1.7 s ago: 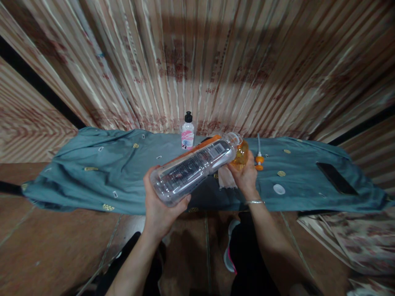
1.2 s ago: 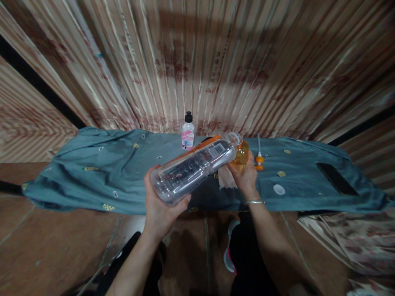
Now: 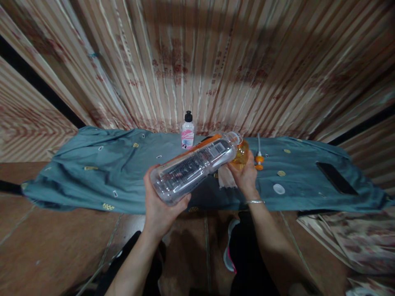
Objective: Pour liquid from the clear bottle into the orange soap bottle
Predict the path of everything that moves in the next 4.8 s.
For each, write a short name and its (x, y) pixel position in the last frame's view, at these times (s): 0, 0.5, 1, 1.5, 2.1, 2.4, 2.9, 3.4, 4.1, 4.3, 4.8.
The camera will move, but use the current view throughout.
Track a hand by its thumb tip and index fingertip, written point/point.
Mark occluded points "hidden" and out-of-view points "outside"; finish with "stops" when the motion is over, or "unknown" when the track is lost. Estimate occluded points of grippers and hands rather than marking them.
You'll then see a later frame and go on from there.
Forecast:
large clear bottle with orange label: (193, 168) (192, 167) (192, 167) (193, 168) (193, 168) (192, 168) (192, 168) (192, 168) (189, 169) (187, 169) (184, 172)
left hand: (193, 192)/(160, 168) (193, 192)/(160, 168) (192, 192)/(160, 168) (192, 191)/(160, 167) (192, 192)/(160, 168) (191, 192)/(159, 166) (191, 192)/(157, 165) (191, 191)/(154, 164) (183, 193)/(156, 168) (180, 193)/(154, 168) (177, 195)/(153, 170)

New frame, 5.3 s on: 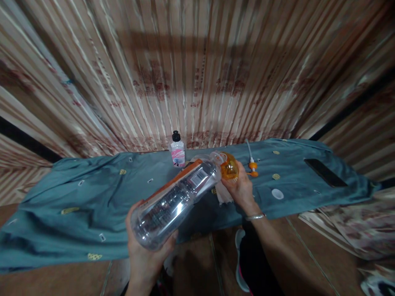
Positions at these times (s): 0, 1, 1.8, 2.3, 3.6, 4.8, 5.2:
left hand: (173, 227)/(142, 204) (173, 227)/(137, 198) (174, 225)/(135, 195) (174, 221)/(133, 194) (175, 221)/(139, 197) stops

